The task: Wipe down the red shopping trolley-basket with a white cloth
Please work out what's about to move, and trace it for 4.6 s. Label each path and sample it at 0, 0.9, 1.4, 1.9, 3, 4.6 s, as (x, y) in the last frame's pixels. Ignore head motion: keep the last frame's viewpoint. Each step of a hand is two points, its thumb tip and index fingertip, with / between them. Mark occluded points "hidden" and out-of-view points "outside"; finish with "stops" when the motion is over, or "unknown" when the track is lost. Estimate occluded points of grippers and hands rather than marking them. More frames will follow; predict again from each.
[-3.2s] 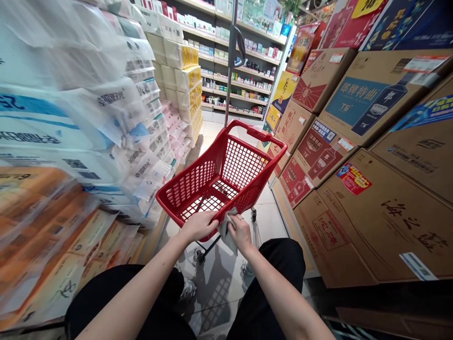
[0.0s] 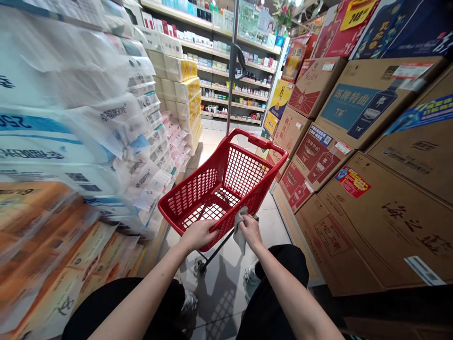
white cloth: (240, 228) (252, 213) (247, 215) (238, 216) (254, 190) (258, 195)
right hand: (244, 220)/(239, 218) (257, 209)/(252, 206) (253, 205)/(251, 205) (245, 207)/(245, 200) (250, 184)/(249, 187) (259, 192)/(256, 193)

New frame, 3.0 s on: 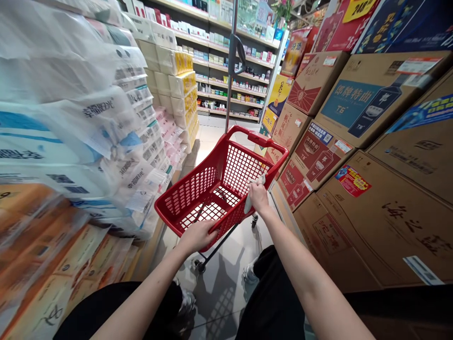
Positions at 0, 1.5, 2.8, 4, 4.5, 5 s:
white cloth: (253, 191) (257, 196) (247, 191) (236, 204) (235, 201) (241, 198)
left hand: (217, 231)/(220, 228) (220, 231)/(224, 228) (216, 233)/(219, 228) (216, 219)/(211, 228) (215, 221)/(209, 230) (219, 222)/(212, 231)
right hand: (249, 185)/(248, 188) (258, 193)/(255, 193) (246, 197)/(242, 195) (236, 202)/(238, 200) (236, 209)/(235, 206) (244, 206)/(246, 197)

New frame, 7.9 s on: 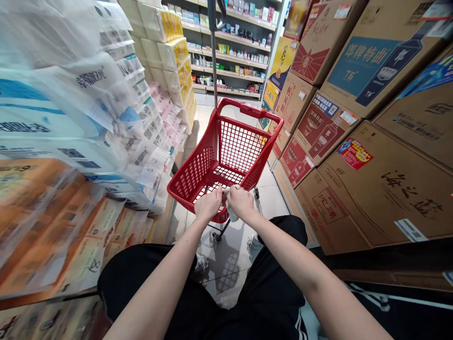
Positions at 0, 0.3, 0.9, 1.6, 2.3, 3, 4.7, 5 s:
red shopping trolley-basket: (224, 161) (226, 162) (225, 160) (220, 161) (218, 161) (218, 159) (210, 156) (210, 157)
white cloth: (229, 202) (236, 193) (242, 183) (243, 181) (248, 177) (246, 183) (237, 190) (237, 196)
left hand: (221, 188)/(220, 196) (229, 201)/(224, 207) (221, 197)/(214, 205) (227, 200)/(220, 209) (226, 202)/(222, 207) (229, 197)/(225, 205) (207, 194)/(202, 202) (207, 194)/(201, 202)
right hand: (232, 192)/(234, 192) (239, 184)/(240, 186) (247, 188)/(246, 187) (252, 188)/(252, 174) (245, 185)/(244, 178) (252, 193)/(257, 180) (237, 203)/(233, 185) (242, 200)/(240, 193)

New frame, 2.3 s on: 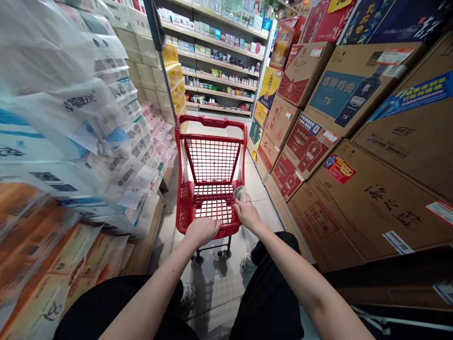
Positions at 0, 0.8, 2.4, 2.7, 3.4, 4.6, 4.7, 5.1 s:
red shopping trolley-basket: (210, 180) (210, 178) (202, 176) (202, 177) (206, 178) (217, 178) stops
white cloth: (241, 195) (239, 201) (229, 210) (229, 216) (220, 221) (228, 226) (237, 223) (227, 224)
left hand: (218, 224)/(213, 229) (221, 218)/(216, 227) (198, 215)/(192, 225) (197, 216)/(191, 225) (200, 216)/(194, 225) (209, 217)/(204, 226) (211, 217)/(204, 226) (216, 215)/(212, 223)
right hand: (237, 204)/(237, 197) (245, 212)/(249, 199) (230, 224)/(225, 205) (235, 221)/(233, 213) (224, 226)/(229, 219) (234, 222)/(235, 222) (242, 220)/(242, 220) (233, 222)/(235, 222)

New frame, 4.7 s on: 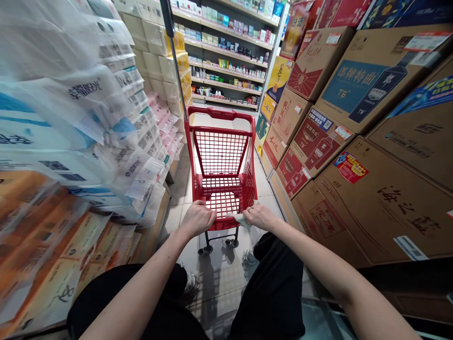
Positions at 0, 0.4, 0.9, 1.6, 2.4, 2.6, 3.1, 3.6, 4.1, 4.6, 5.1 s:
white cloth: (241, 219) (231, 220) (241, 219) (242, 222) (229, 230) (228, 229) (219, 220) (236, 220) (220, 215) (229, 221) (228, 215)
left hand: (215, 212)/(209, 221) (221, 210)/(217, 218) (225, 210)/(228, 205) (236, 222)/(240, 213) (229, 225)/(233, 213) (227, 221)/(228, 217) (220, 202)/(218, 199) (233, 220)/(233, 220) (222, 221)/(223, 223) (231, 219)/(226, 223) (229, 211)/(223, 217)
right hand: (247, 217)/(247, 216) (238, 218)/(239, 218) (248, 217)/(249, 216) (248, 207)/(244, 203) (250, 195)/(248, 189) (251, 195)/(248, 188) (252, 196)/(248, 192) (256, 197)/(252, 196) (255, 198)/(251, 197) (256, 200)/(253, 200) (240, 208)/(243, 212)

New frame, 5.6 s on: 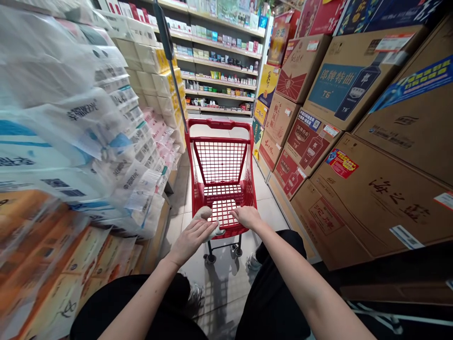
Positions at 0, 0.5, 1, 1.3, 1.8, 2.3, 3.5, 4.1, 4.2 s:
white cloth: (209, 220) (202, 219) (197, 214) (197, 204) (197, 193) (199, 197) (201, 186) (201, 187) (203, 190)
left hand: (206, 233)/(219, 223) (196, 219)/(199, 208) (191, 214)/(193, 215) (193, 209)/(190, 211) (194, 203)/(189, 201) (195, 209)/(193, 208) (200, 196)/(196, 196) (203, 196)/(196, 196) (205, 201)/(199, 201)
right hand: (231, 211)/(236, 218) (232, 211)/(236, 217) (232, 212)/(237, 219) (234, 212)/(239, 219) (232, 213)/(238, 220) (214, 232)/(223, 234) (221, 222)/(227, 227) (223, 220)/(228, 225) (224, 218)/(230, 223)

